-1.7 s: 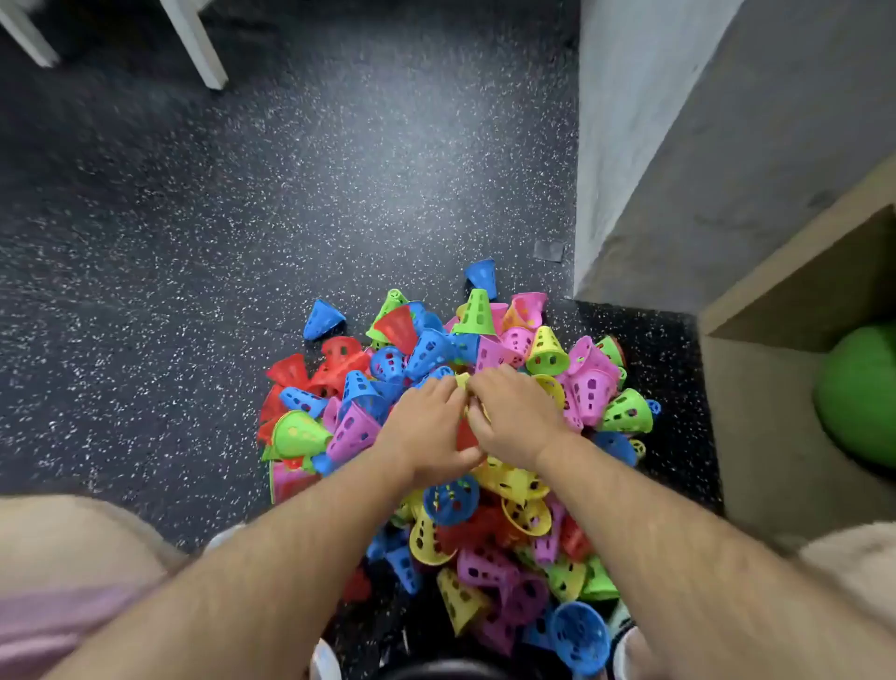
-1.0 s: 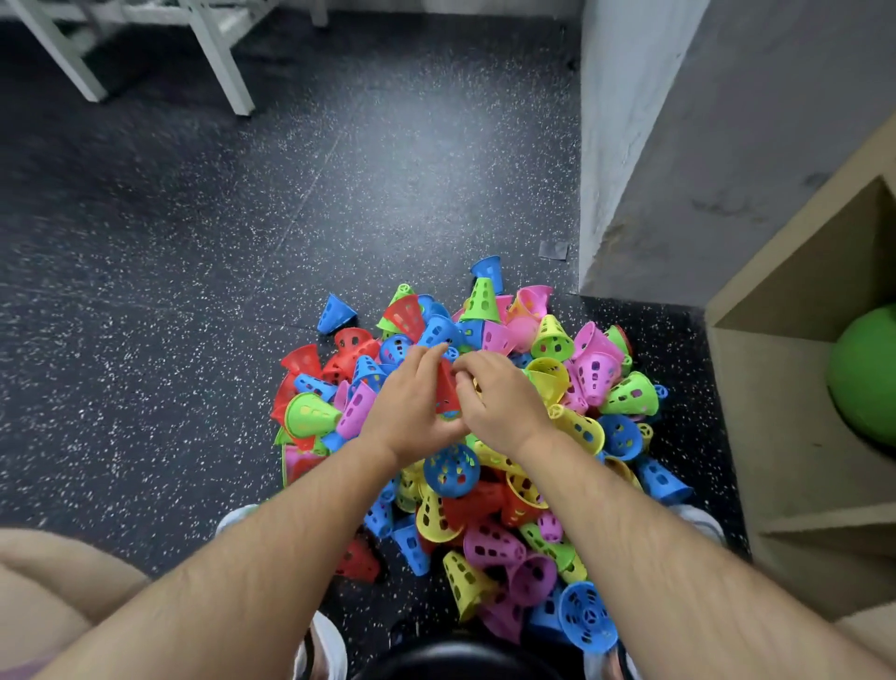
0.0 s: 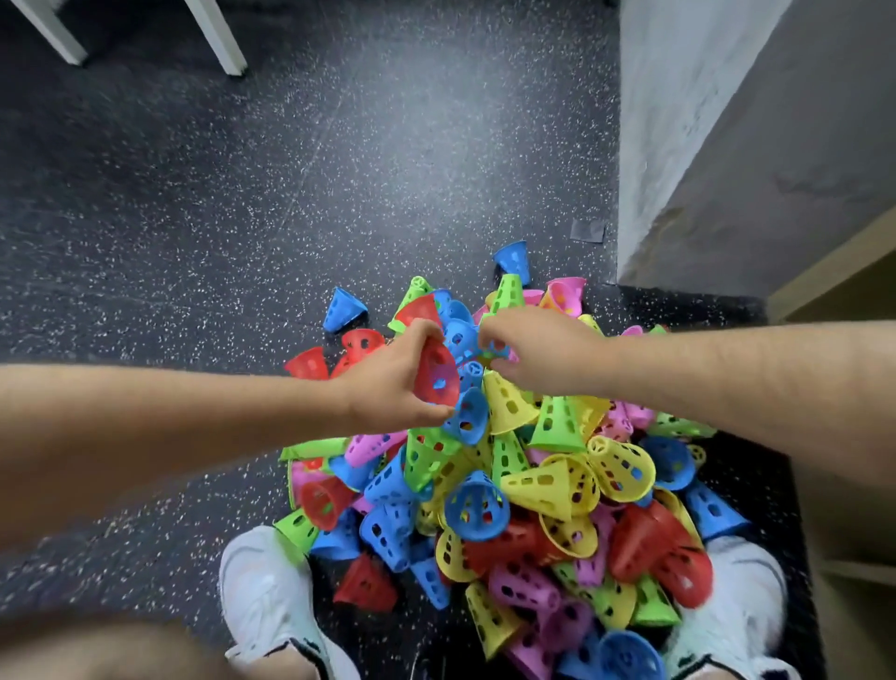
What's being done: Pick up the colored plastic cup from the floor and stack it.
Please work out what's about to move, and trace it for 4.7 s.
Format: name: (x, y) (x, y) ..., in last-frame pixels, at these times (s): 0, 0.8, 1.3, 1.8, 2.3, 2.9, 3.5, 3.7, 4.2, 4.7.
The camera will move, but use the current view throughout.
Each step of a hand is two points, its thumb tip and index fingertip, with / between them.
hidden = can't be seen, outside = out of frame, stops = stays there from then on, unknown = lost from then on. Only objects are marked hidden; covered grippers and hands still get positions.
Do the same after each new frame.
stack of nested plastic cups with red base: (435, 373) (392, 377) (414, 365) (434, 406) (476, 435) (468, 339) (438, 407) (426, 432) (399, 471) (409, 479)
blue perforated cup: hidden (456, 359) (435, 361) (445, 405) (485, 434) hidden hidden hidden hidden hidden
yellow perforated cup: (540, 489) (540, 489) (540, 489) (540, 489) (549, 497) (477, 333) (448, 406) (436, 429) (410, 463) hidden
blue perforated cup: (476, 508) (476, 508) (476, 508) (476, 508) (476, 508) (476, 508) (476, 508) (470, 505) (498, 434) (421, 471)
left hand: (454, 410)/(444, 344) (415, 415)/(397, 349) (460, 408)/(435, 320) (464, 444)/(455, 377) (502, 476)/(497, 406) (512, 376)/(487, 305) (465, 450)/(460, 379) (452, 472)/(444, 404) (427, 519)/(419, 428) (427, 526)/(423, 442)
right hand: (492, 362)/(487, 348) (482, 339)/(465, 342) (449, 348)/(437, 332) (496, 399)/(492, 392) (549, 481)/(584, 490) (492, 356)/(489, 360) (467, 461)/(476, 468) (469, 509)/(460, 495) (466, 441)/(511, 419) (391, 521)/(418, 437)

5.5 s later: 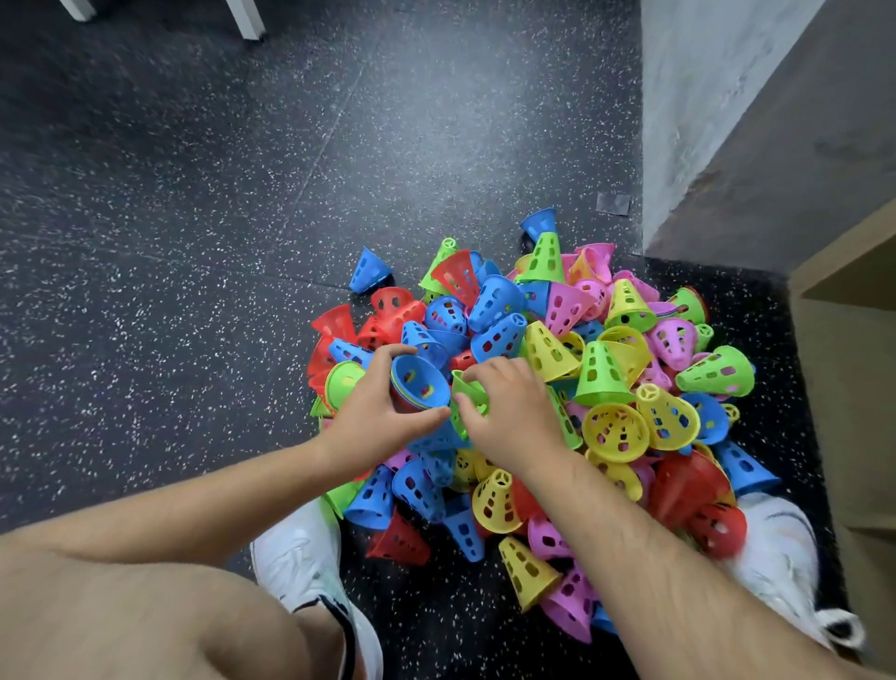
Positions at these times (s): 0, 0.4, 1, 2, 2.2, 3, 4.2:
stack of nested plastic cups with red base: (416, 384) (429, 382) (430, 380) (413, 397) (423, 403) (387, 406) (430, 411)
green perforated cup: (469, 400) (488, 338) (436, 373) (418, 387) (430, 394) hidden hidden
blue perforated cup: hidden hidden hidden (465, 398) (479, 375) (391, 400) hidden
left hand: (446, 413)/(420, 359) (464, 403)/(430, 350) (456, 407)/(433, 356) (444, 427)/(416, 371) (458, 437)/(427, 378) (423, 435)/(389, 382) (461, 439)/(433, 389)
right hand: (458, 392)/(463, 376) (506, 350)/(501, 346) (449, 388)/(443, 366) (468, 408)/(469, 409) (494, 387)/(493, 381) (455, 388)/(451, 368) (463, 398)/(456, 390)

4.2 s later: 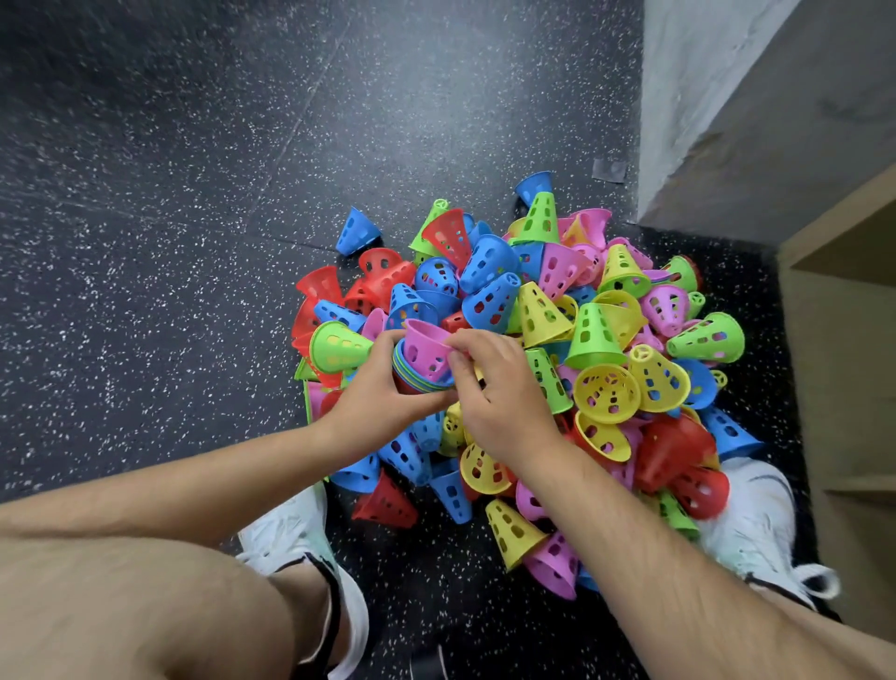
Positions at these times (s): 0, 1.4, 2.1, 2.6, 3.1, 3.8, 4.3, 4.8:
stack of nested plastic cups with red base: (420, 369) (466, 389) (464, 397) (478, 431) (454, 411) (468, 415) (489, 431) (481, 425)
pink perforated cup: (427, 349) (474, 384) hidden hidden hidden hidden hidden hidden
green perforated cup: (547, 380) (542, 350) (472, 392) (488, 429) (462, 408) hidden hidden hidden
red perforated cup: (521, 455) (521, 455) (521, 455) (530, 464) (529, 411) (479, 410) (495, 424) (488, 417)
red perforated cup: hidden hidden hidden hidden hidden hidden (541, 428) (551, 402)
left hand: (451, 397)/(423, 347) (498, 422)/(474, 364) (494, 432)/(472, 380) (505, 478)/(488, 412) (479, 451)/(458, 395) (484, 449)/(478, 398) (513, 476)/(495, 414) (505, 467)/(488, 405)
right hand: (455, 353)/(447, 346) (520, 373)/(553, 346) (499, 386)/(500, 366) (521, 484)/(532, 432) (512, 417)/(540, 370) (471, 438)/(492, 402) (537, 440)/(546, 419) (525, 420)/(563, 392)

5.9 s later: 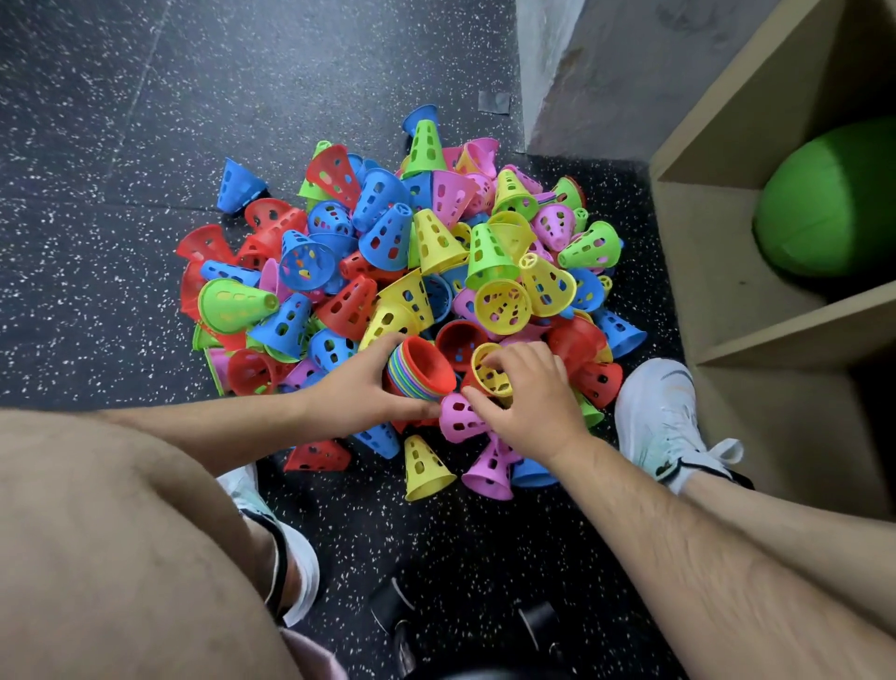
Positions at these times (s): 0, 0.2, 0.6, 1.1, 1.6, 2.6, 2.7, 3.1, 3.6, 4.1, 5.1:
stack of nested plastic cups with red base: (417, 372) (419, 374) (410, 365) (408, 352) (438, 307) (455, 338) (463, 333) (510, 316) (500, 308) (450, 295) (445, 293)
yellow cup nested in red cup: (491, 370) (491, 370) (465, 321) (417, 343) (459, 299) hidden hidden hidden hidden hidden hidden
yellow perforated cup: (503, 306) (503, 306) (503, 306) (503, 306) (501, 305) (463, 330) (471, 325) (517, 307) (507, 300) hidden hidden
yellow perforated cup: (547, 283) (547, 283) (547, 283) (547, 283) (547, 283) (547, 283) (547, 283) (547, 283) (544, 286) (478, 268) (453, 282)
left hand: (439, 411)/(425, 354) (438, 413)/(427, 357) (434, 399)/(418, 348) (433, 386)/(413, 340) (454, 364)/(439, 293) (492, 374)/(451, 325) (495, 371)/(457, 317) (535, 354)/(503, 302) (528, 344)/(492, 294) (487, 323)/(440, 280) (480, 321)/(437, 277)
right hand: (467, 389)/(485, 369) (471, 392)/(482, 384) (472, 330)/(475, 327) (438, 346)/(441, 323) (520, 349)/(512, 320) (487, 347)/(483, 324) (506, 339)/(501, 323) (583, 288)/(591, 291) (577, 290)/(567, 303) (517, 266)/(508, 265) (495, 266)/(508, 248)

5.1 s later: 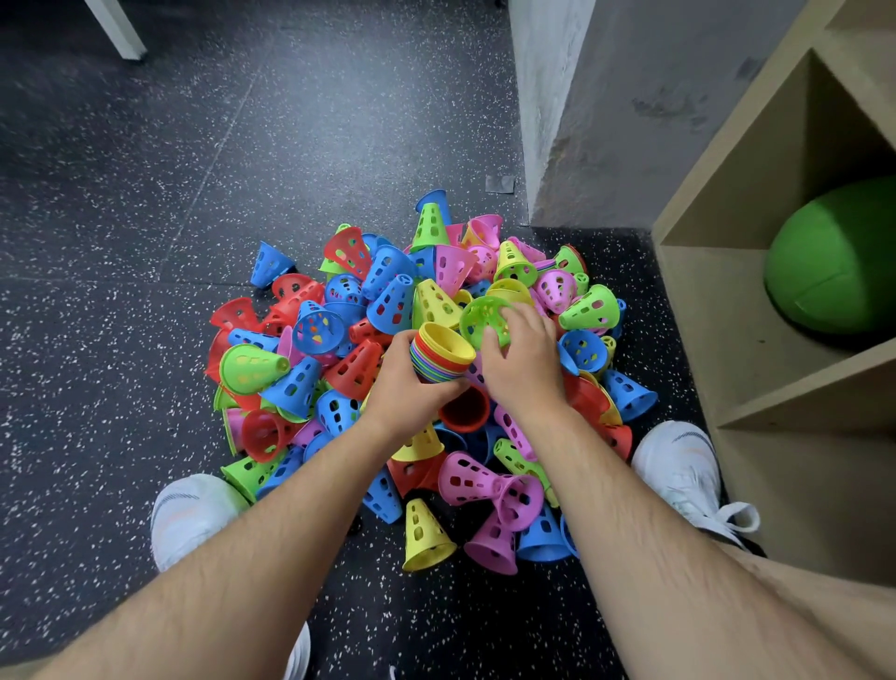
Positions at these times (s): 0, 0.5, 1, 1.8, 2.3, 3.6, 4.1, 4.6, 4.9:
stack of nested plastic cups with red base: (440, 355) (425, 352) (410, 348) (395, 322) (379, 327) (367, 333) (366, 343) (341, 347) (344, 358)
green perforated cup: (484, 321) (451, 314) (418, 337) (403, 313) hidden hidden hidden hidden hidden
yellow perforated cup: (435, 304) (435, 304) (435, 304) (439, 263) (385, 316) (374, 322) (373, 331) hidden hidden
blue perforated cup: (391, 304) (391, 304) (391, 304) (391, 304) (391, 304) (402, 286) (394, 271) (356, 321) (356, 346)
left hand: (472, 381)/(433, 341) (457, 381)/(417, 337) (441, 375)/(402, 334) (422, 357)/(389, 315) (415, 357)/(377, 321) (396, 363)/(360, 329) (398, 374)/(360, 337) (375, 371)/(339, 342) (371, 387)/(335, 355)
right hand: (487, 329)/(501, 312) (442, 304)/(461, 297) (466, 317)/(463, 330) (469, 273)/(465, 274) (410, 314)/(403, 314) (412, 303)/(420, 262) (388, 281)/(423, 267) (347, 342)/(355, 304) (391, 337)/(393, 330)

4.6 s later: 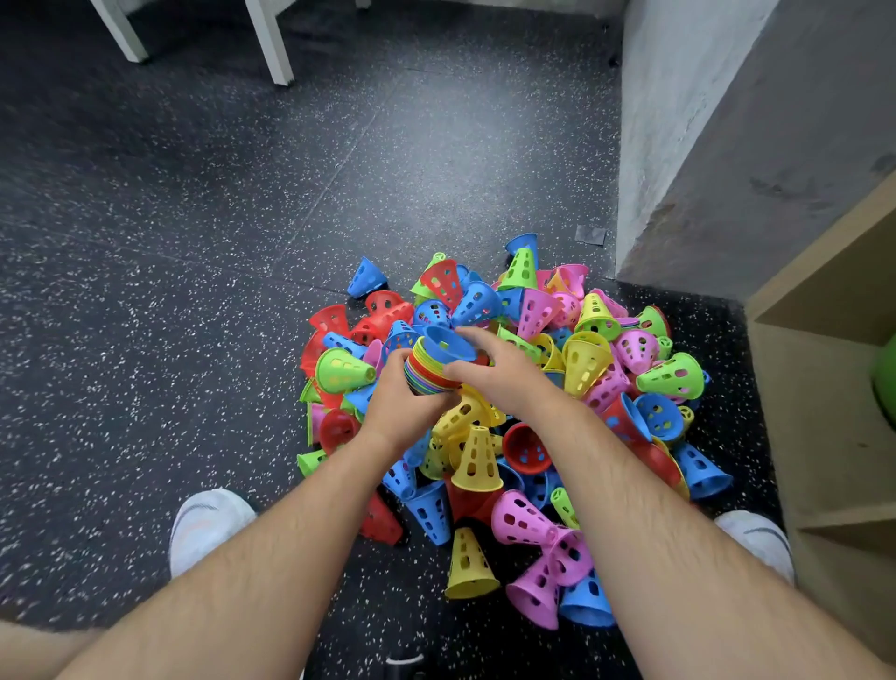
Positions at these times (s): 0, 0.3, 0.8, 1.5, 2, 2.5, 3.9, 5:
stack of nested plastic cups with red base: (431, 370) (431, 380) (434, 408) (440, 407) (448, 401) (439, 410) (451, 388) (468, 389)
blue perforated cup: (447, 348) (439, 370) (442, 398) (450, 398) hidden hidden hidden hidden
yellow perforated cup: (483, 407) (483, 407) (468, 417) (497, 368) (457, 394) (448, 403) hidden hidden
yellow perforated cup: (477, 461) (477, 461) (477, 461) (477, 461) (477, 461) (471, 463) (459, 376) hidden
yellow perforated cup: hidden hidden (487, 409) (487, 409) (487, 409) (487, 409) (486, 407) (498, 372)
left hand: (459, 399)/(430, 365) (450, 413)/(422, 375) (451, 442)/(425, 401) (455, 444)/(428, 401) (469, 436)/(440, 390) (456, 443)/(432, 403) (476, 420)/(445, 384) (493, 423)/(461, 381)
right hand: (443, 368)/(451, 333) (476, 369)/(477, 362) (474, 406)/(483, 407) (530, 373)/(529, 375) (496, 397)/(492, 378) (465, 449)/(481, 414) (495, 379)/(488, 353) (515, 367)/(511, 366)

